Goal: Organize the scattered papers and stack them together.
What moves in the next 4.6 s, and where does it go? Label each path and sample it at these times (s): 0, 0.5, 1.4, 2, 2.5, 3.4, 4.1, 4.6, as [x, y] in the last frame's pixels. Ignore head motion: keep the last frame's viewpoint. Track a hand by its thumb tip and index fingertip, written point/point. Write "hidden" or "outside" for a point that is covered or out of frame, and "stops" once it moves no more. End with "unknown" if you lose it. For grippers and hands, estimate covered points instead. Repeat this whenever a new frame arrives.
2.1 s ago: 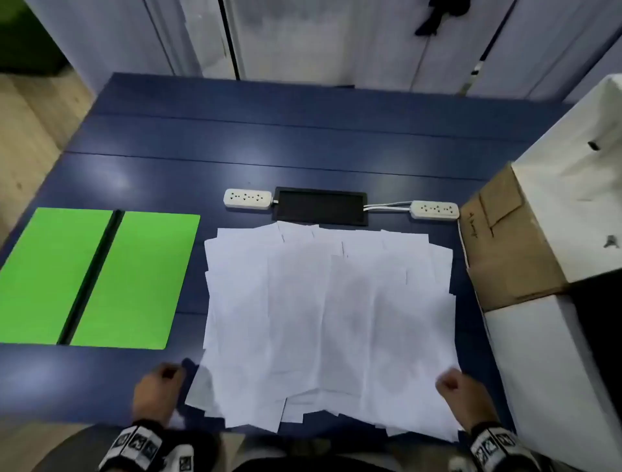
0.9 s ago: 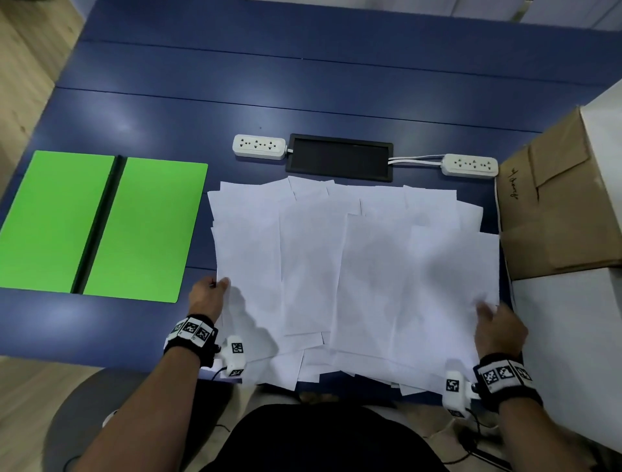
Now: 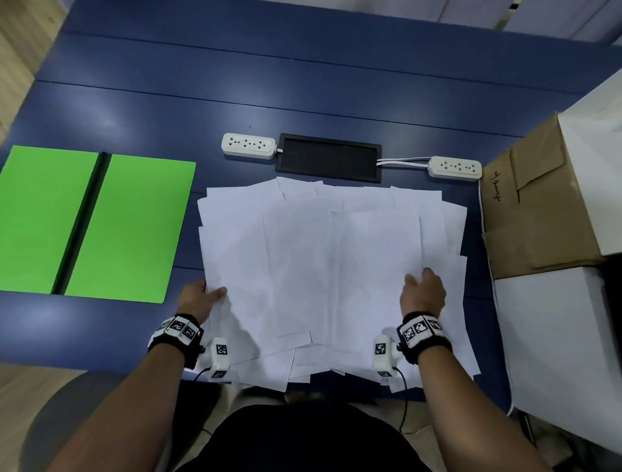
right hand: [412, 277]/[421, 275] [462, 258]/[476, 261] [350, 260]/[367, 258] [402, 287]/[410, 281] [441, 294]/[450, 286] [411, 254]/[419, 244] [294, 293]/[300, 274] [332, 290]/[357, 281]

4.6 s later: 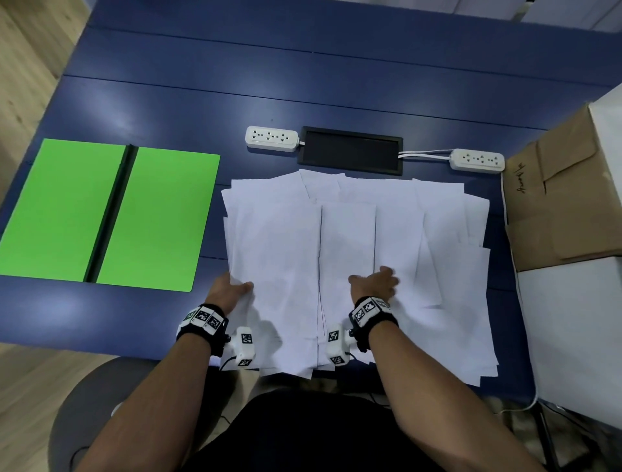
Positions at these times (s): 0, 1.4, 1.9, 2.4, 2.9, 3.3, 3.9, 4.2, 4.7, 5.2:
left hand: [250, 285]/[247, 279] [250, 287]/[245, 282] [251, 286]/[245, 281] [251, 285]/[244, 282] [251, 285]/[246, 273] [235, 257]/[239, 268] [254, 284]/[252, 278] [253, 284]/[250, 279] [256, 283]/[250, 281] [259, 285]/[253, 278]
right hand: [355, 280]/[380, 271] [413, 281]/[421, 267] [409, 292]/[414, 287] [427, 286]/[433, 288] [470, 241]/[475, 247] [350, 258]/[350, 248] [330, 284]/[335, 267] [334, 292]/[327, 290] [347, 279]/[354, 268] [324, 292]/[324, 291]

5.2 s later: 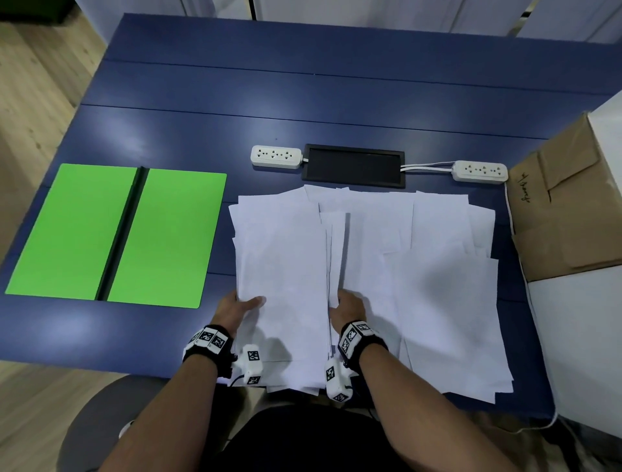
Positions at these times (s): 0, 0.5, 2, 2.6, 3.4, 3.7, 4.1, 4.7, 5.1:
right hand: [330, 306]/[330, 305] [342, 285]/[344, 271] [446, 322]/[496, 309] [454, 305]/[471, 305] [397, 301]/[398, 291] [392, 293]/[396, 284] [397, 288]/[400, 283] [400, 287]/[408, 275] [397, 263]/[402, 258]

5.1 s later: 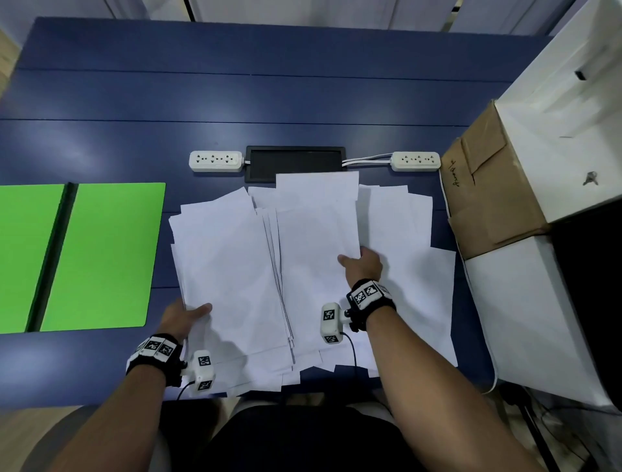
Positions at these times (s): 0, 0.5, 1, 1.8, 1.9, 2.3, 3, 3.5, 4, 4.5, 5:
right hand: [341, 257]/[345, 251] [427, 297]/[445, 303] [436, 291]/[452, 284] [398, 251]/[409, 252] [400, 251]/[411, 253] [395, 265]/[402, 262] [365, 291]/[367, 286] [384, 294]/[387, 292] [428, 311]/[430, 307] [436, 290]/[441, 280] [379, 249]/[384, 240]

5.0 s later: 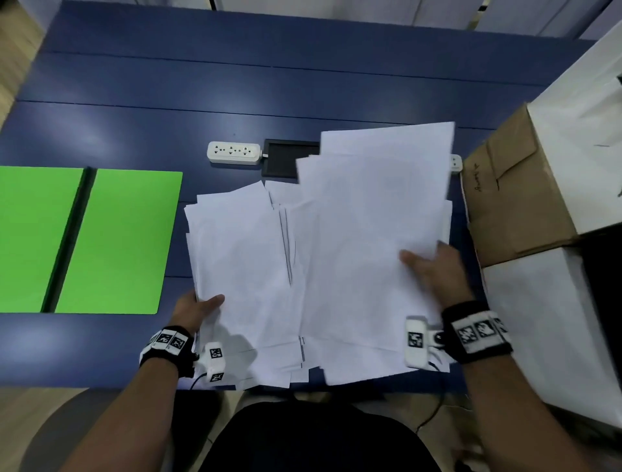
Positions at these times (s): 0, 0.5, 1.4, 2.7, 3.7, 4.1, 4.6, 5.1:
white paper sheets: [321, 272] [311, 281] [308, 280] [310, 277] [308, 280] [305, 280] [305, 271] [292, 283]
left hand: [221, 299]/[216, 295] [202, 277]/[207, 286] [223, 301]/[219, 297] stops
right hand: [401, 252]/[406, 242] [307, 277]/[322, 258] [305, 291]/[300, 279] [378, 267]/[402, 258] [432, 311]/[448, 301] [444, 277]/[454, 273] [475, 249]/[486, 246] [370, 294]/[382, 290]

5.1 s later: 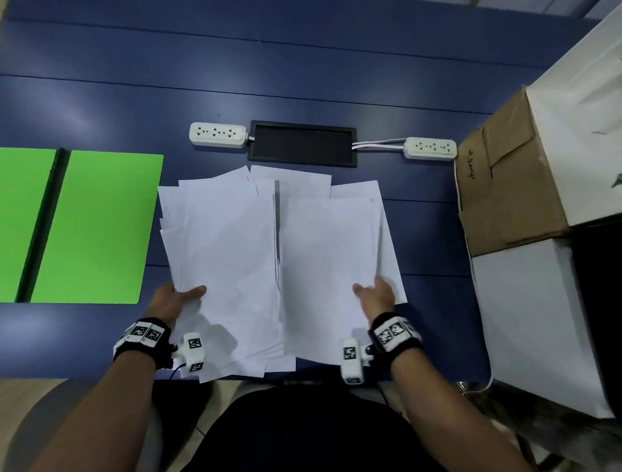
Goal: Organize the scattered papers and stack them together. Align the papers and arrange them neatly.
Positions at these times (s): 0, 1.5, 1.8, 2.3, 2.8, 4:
white paper sheets: [277, 272] [296, 251] [259, 261] [263, 262] [282, 252] [259, 275]
left hand: [204, 289]/[199, 285] [204, 291]/[199, 287] [203, 292]/[198, 286] [210, 289]/[208, 287] [227, 290]/[220, 284] [238, 277]/[230, 277]
right hand: [356, 284]/[370, 280] [410, 231]/[418, 219] [323, 245]/[329, 242] [333, 245]/[343, 232] [361, 219]/[361, 207] [293, 270]/[301, 267]

